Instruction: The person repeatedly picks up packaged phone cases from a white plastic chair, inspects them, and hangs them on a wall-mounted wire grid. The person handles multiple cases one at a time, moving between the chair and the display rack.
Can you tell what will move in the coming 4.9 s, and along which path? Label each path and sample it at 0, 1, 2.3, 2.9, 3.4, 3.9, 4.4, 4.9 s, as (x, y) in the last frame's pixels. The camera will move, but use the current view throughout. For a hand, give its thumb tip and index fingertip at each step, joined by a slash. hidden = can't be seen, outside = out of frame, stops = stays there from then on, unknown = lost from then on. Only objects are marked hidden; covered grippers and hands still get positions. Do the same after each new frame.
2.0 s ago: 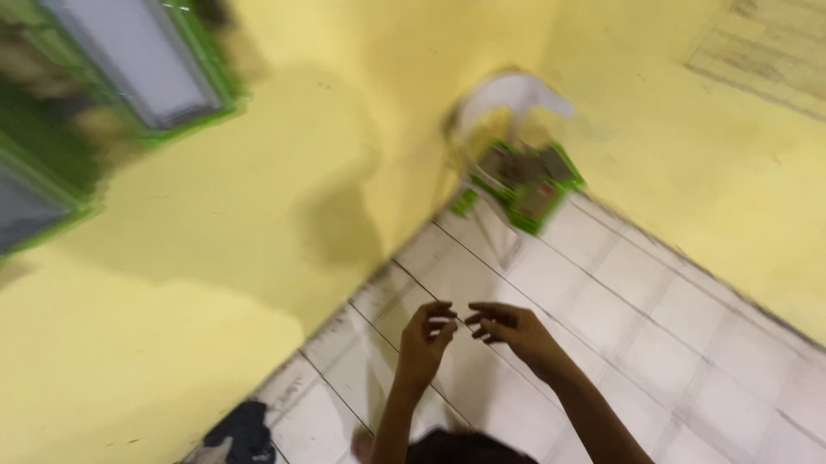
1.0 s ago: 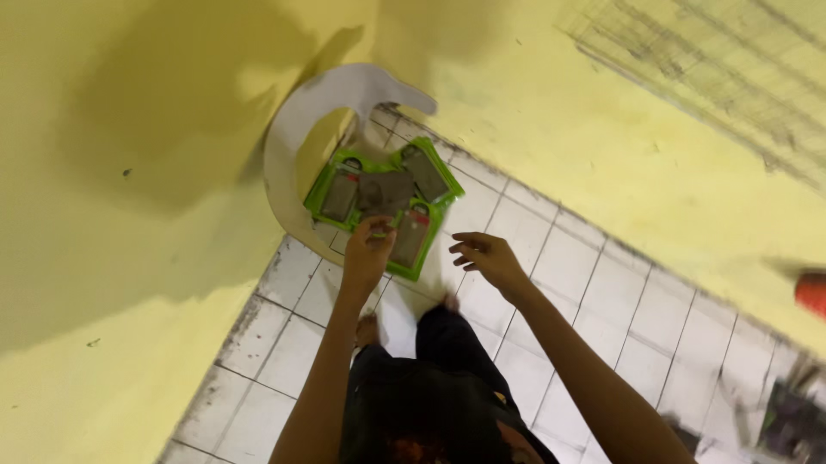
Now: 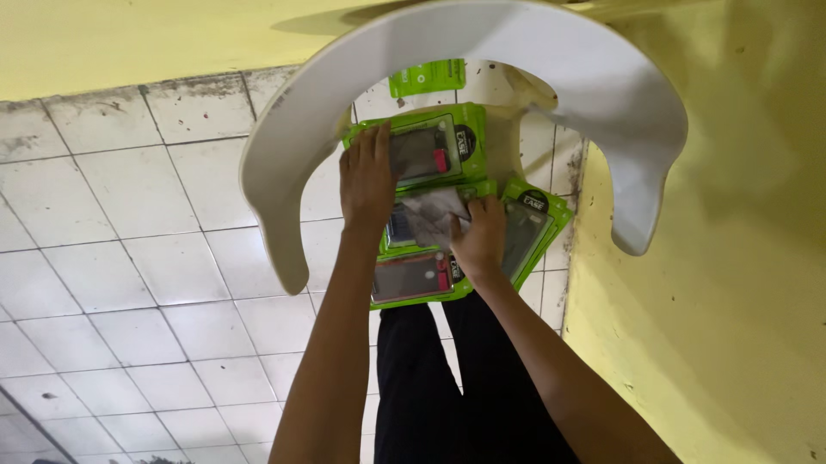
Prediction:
grey wiping cloth: (439, 213) outside hidden hidden hidden (383, 306) (378, 252) (270, 457)
packaged black phone case with red sticker: (417, 151) outside outside hidden outside (271, 442) (340, 369) outside
left hand: (383, 168)/(382, 119) outside outside unknown

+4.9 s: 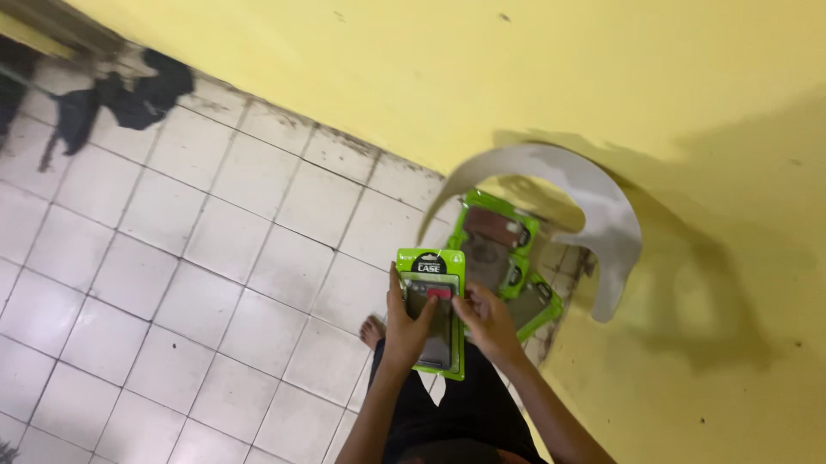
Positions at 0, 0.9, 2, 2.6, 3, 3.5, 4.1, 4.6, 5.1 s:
packaged black phone case with red sticker: (431, 313) (112, 308) outside hidden hidden hidden hidden hidden hidden
left hand: (435, 299)/(391, 261) (106, 276)/(104, 256) outside unknown
right hand: (460, 300)/(455, 294) (166, 271)/(174, 263) outside unknown

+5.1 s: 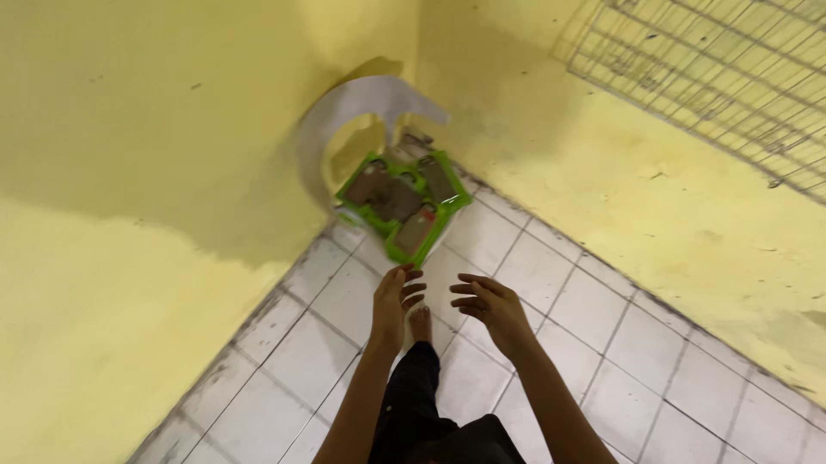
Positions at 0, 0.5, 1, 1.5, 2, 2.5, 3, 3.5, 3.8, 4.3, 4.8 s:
grey wiping cloth: (396, 198) (396, 198) (396, 198) (396, 198) (386, 157) (378, 169) (397, 136) (432, 61) (463, 71) (487, 71) (488, 21)
packaged translucent olive phone case: (439, 179) (439, 179) (424, 173) (430, 164) (416, 208) (422, 229) (423, 222) (444, 161) (428, 153) (446, 140) (450, 143)
left hand: (399, 273)/(412, 265) (404, 168)/(409, 166) (422, 178)/(422, 179) (426, 182)/(421, 184) (421, 201)/(415, 207) (427, 224)/(421, 231) (431, 216)/(416, 223) (444, 160)/(431, 158) (441, 155)/(428, 137) (441, 149)/(408, 150) (458, 146)/(451, 127)
right hand: (476, 282)/(461, 276) (454, 170)/(448, 172) (426, 170)/(433, 152) (433, 160)/(434, 158) (396, 173)/(397, 164) (391, 185)/(395, 174) (407, 153)/(402, 146) (437, 139)/(413, 108) (458, 134)/(431, 134) (465, 105)/(447, 127) (468, 64)/(437, 64)

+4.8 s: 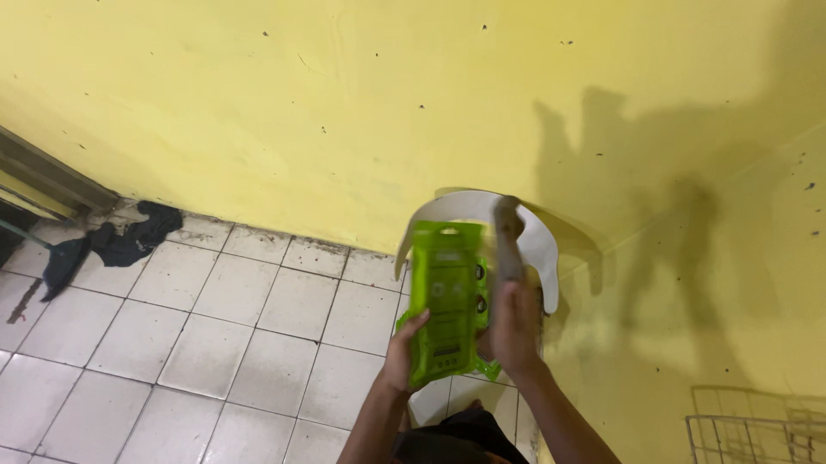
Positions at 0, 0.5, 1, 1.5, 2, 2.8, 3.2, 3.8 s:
grey wiping cloth: (507, 251) (401, 271) (409, 271) (429, 262) (448, 306) (435, 286) (459, 284) (459, 284)
packaged translucent olive phone case: (445, 303) (392, 263) (406, 255) (400, 293) (409, 326) (413, 332) (377, 329) (223, 321)
left hand: (426, 308)/(460, 295) (367, 270)/(404, 251) (386, 273)/(416, 253) (380, 286)/(386, 260) (406, 321)/(385, 309) (411, 332)/(404, 330) (364, 327)/(358, 319) (178, 334)/(198, 347)
right hand: (509, 271)/(500, 240) (397, 318)/(380, 280) (409, 316)/(401, 265) (444, 253)/(435, 263) (460, 302)/(460, 304) (450, 298)/(451, 282) (391, 310)/(405, 320) (255, 302)/(280, 320)

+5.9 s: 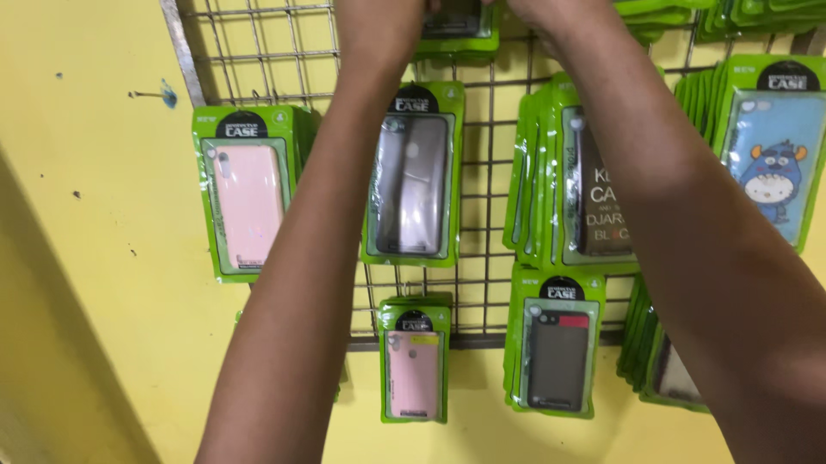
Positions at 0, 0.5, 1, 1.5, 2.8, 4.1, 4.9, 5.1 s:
packaged translucent olive phone case: (457, 15) (483, 11) hidden hidden hidden hidden hidden hidden
left hand: outside/(427, 6) outside (436, 81)/(417, 81) (450, 415)/(454, 383) outside outside outside outside

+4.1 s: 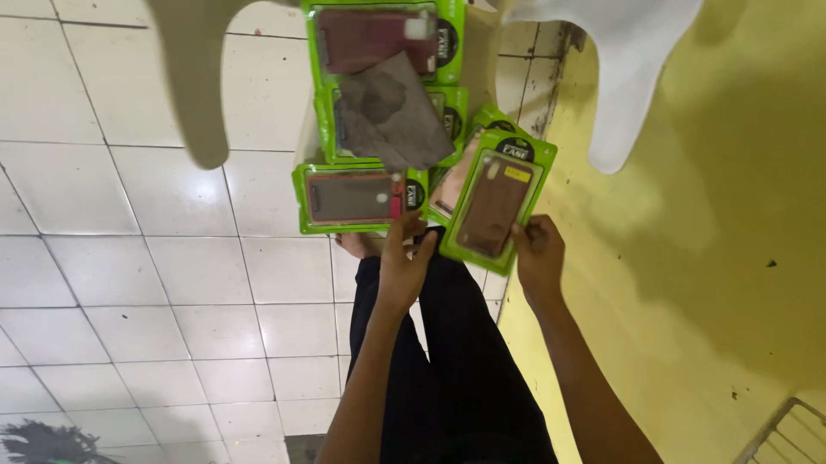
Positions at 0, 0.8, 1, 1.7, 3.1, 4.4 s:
grey wiping cloth: (391, 113) (369, 91) (342, 182) outside hidden (375, 161)
packaged maroon phone case with yellow sticker: (497, 202) (277, 302) (259, 330) outside outside (352, 237)
left hand: (432, 236)/(419, 212) (258, 324)/(251, 289) (232, 349)/(240, 303) outside outside (346, 239)/(333, 229)
right hand: (506, 229)/(512, 230) (385, 97)/(410, 76) (345, 186)/(367, 148) outside unknown

